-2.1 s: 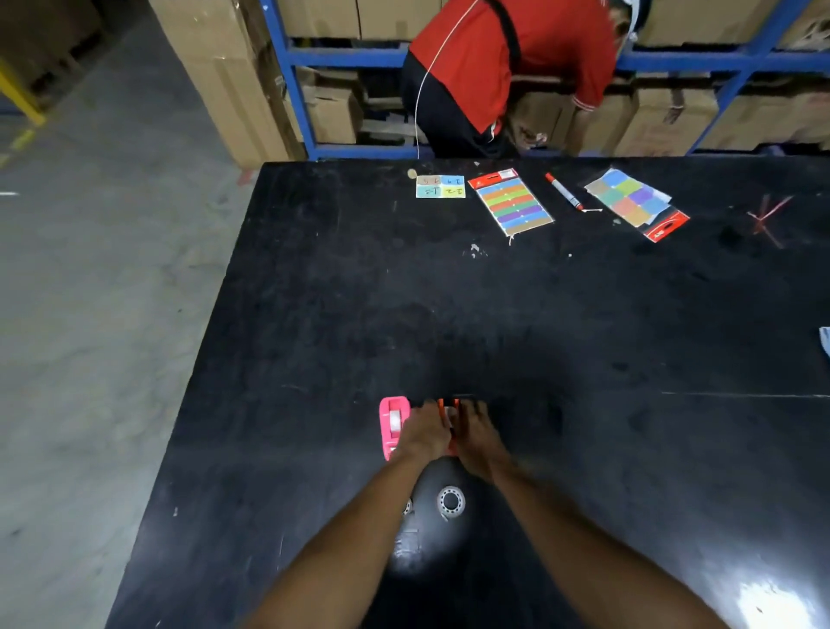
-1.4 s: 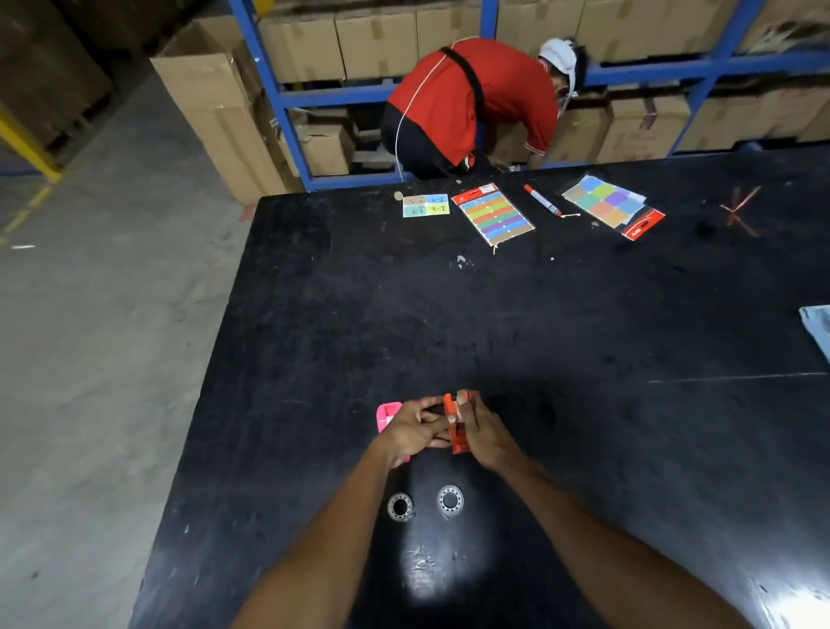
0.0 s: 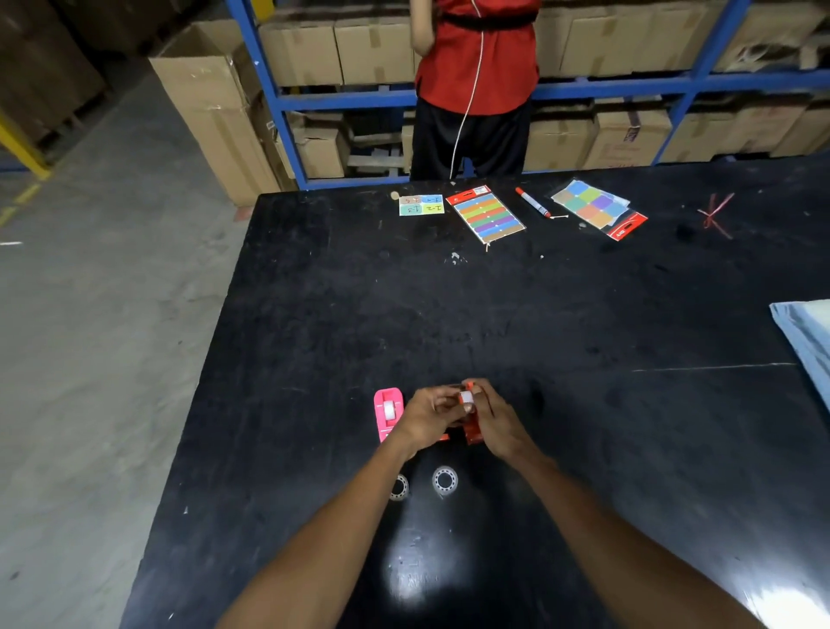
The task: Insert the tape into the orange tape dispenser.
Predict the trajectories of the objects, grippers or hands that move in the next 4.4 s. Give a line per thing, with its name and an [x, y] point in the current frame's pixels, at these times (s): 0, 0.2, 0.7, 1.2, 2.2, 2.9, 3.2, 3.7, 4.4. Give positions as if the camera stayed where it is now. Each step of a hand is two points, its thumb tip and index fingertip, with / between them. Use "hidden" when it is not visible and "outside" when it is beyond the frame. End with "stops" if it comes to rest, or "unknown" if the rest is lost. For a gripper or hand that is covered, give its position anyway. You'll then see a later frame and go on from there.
orange tape dispenser body: [472, 415] [494, 418] [515, 439] [484, 455] [465, 453] [485, 416] [486, 410] [467, 407] [445, 411]
orange dispenser side cover: [444, 436] [444, 436] [444, 436] [444, 436] [444, 436] [432, 374] [460, 384] [448, 406] [423, 421]
clear tape roll: [445, 480] [445, 480] [445, 480] [445, 480] [455, 433] [482, 400] [484, 396] [464, 390] [441, 392]
thin white tape roll: [467, 397] [467, 412] [491, 472] hidden hidden [486, 473] stops
left hand: [469, 409]/[469, 395] [472, 427]/[465, 410] [482, 467]/[480, 450] [441, 506]/[435, 470] [454, 462]/[463, 431] [433, 414]/[430, 381] [474, 392]/[459, 381] [457, 399]/[452, 376] [435, 403]/[429, 379]
right hand: [477, 387]/[461, 390] [501, 390]/[488, 389] [520, 416]/[513, 405] [483, 435]/[480, 422] [468, 423]/[452, 413] [490, 394]/[477, 383] [489, 390]/[481, 382] [473, 384]/[460, 373] [448, 383]/[439, 369]

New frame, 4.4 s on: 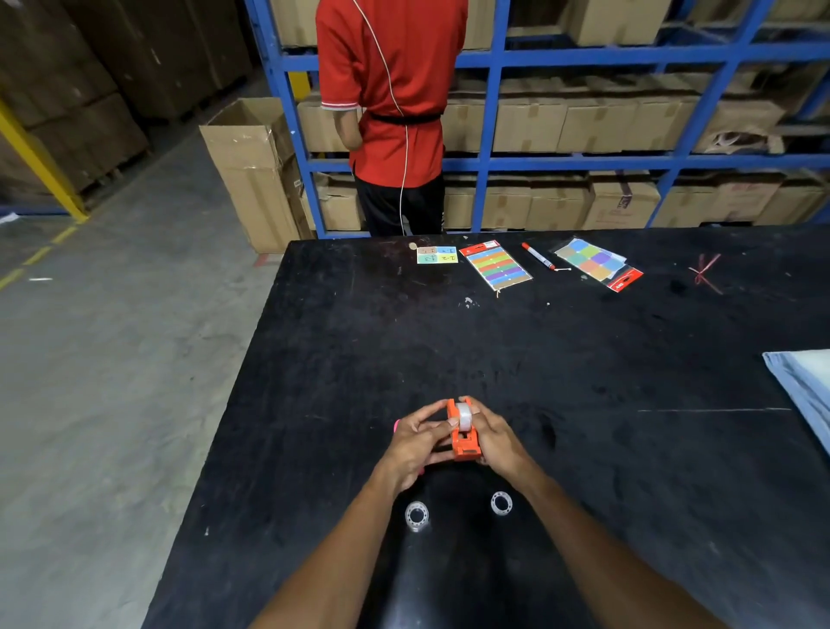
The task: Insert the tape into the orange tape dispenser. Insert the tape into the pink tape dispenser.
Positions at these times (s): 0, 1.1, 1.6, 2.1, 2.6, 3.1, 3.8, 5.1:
orange tape dispenser body: [467, 433] [454, 425] [455, 410] [459, 415] [465, 430] [467, 441] [464, 432] [464, 432]
orange dispenser side cover: [455, 429] [444, 421] [445, 408] [448, 414] [456, 428] [457, 439] [453, 429] [453, 429]
clear tape roll: [463, 416] [450, 408] [451, 398] [456, 402] [463, 419] [465, 431] stops
left hand: [458, 425]/[451, 404] [452, 414]/[441, 396] [450, 402]/[444, 385] [452, 409]/[446, 390] [460, 427]/[467, 420] [458, 437]/[454, 434] [414, 422]/[431, 419] [410, 465]/[393, 411]
right hand: [470, 407]/[460, 396] [457, 407]/[455, 408] [461, 444]/[460, 444] [480, 448]/[479, 453] [476, 426]/[470, 428] [475, 435]/[467, 432] [488, 416]/[484, 423] [412, 447]/[410, 430]

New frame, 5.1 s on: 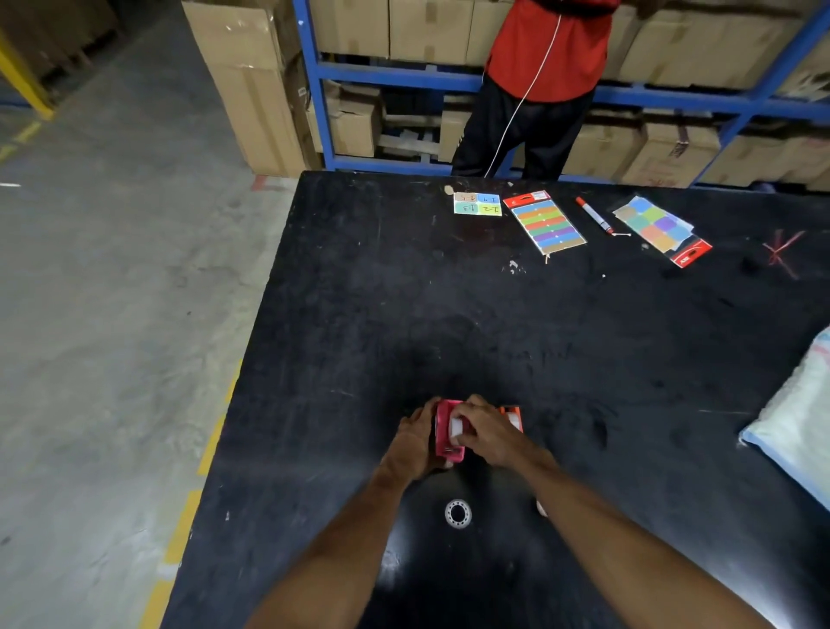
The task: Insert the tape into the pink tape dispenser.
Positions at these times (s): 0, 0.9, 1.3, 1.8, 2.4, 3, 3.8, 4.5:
clear tape roll: [458, 514] [458, 514] [458, 514] [458, 514] [451, 465] [440, 477] [451, 467] [455, 420]
thin white tape roll: [455, 427] [465, 445] [495, 498] [494, 511] [494, 524] stops
small clear tape spindle: hidden [456, 446] [449, 472] [438, 465] [440, 471] [430, 483] [443, 468] hidden
left hand: [454, 462]/[434, 398] [457, 456]/[455, 439] [450, 477]/[451, 464] [440, 473]/[440, 457] [444, 479]/[440, 463] [429, 482]/[435, 475] [443, 474]/[446, 469] [454, 464]/[447, 398]
right hand: [457, 443]/[453, 422] [468, 461]/[465, 440] [497, 512]/[495, 496] [476, 555]/[475, 486] [452, 496]/[456, 460] [436, 509]/[437, 475] [451, 484]/[451, 465] [454, 426]/[453, 406]

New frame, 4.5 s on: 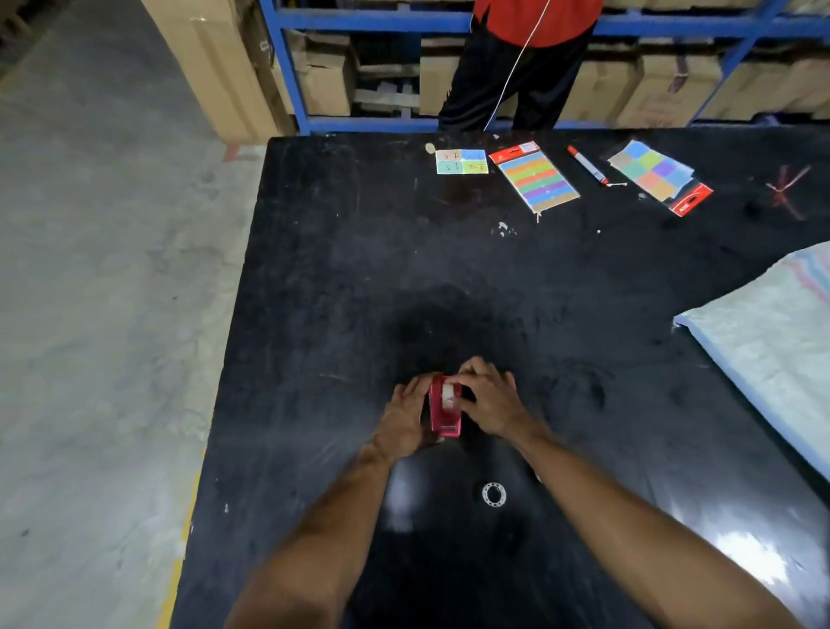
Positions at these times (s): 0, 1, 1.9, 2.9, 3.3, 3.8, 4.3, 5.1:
thin white tape roll: [549, 473] [549, 473] [549, 473] [549, 473] [547, 472] [543, 485] [498, 419] [403, 412]
thin white tape roll: [494, 494] [494, 494] [494, 494] [494, 494] [495, 495] [494, 496] [376, 414] [368, 412]
left hand: [449, 441]/[439, 375] [457, 438]/[439, 373] [454, 439]/[439, 372] [428, 446]/[438, 366] [488, 505]/[500, 472] [496, 508]/[500, 491] [376, 434]/[383, 409] [356, 421]/[365, 404]
right hand: [448, 403]/[446, 382] [455, 401]/[455, 396] [462, 446]/[456, 441] [484, 464]/[486, 469] [561, 493]/[563, 466] [554, 504]/[547, 468] [497, 441]/[504, 410] [406, 424]/[405, 402]

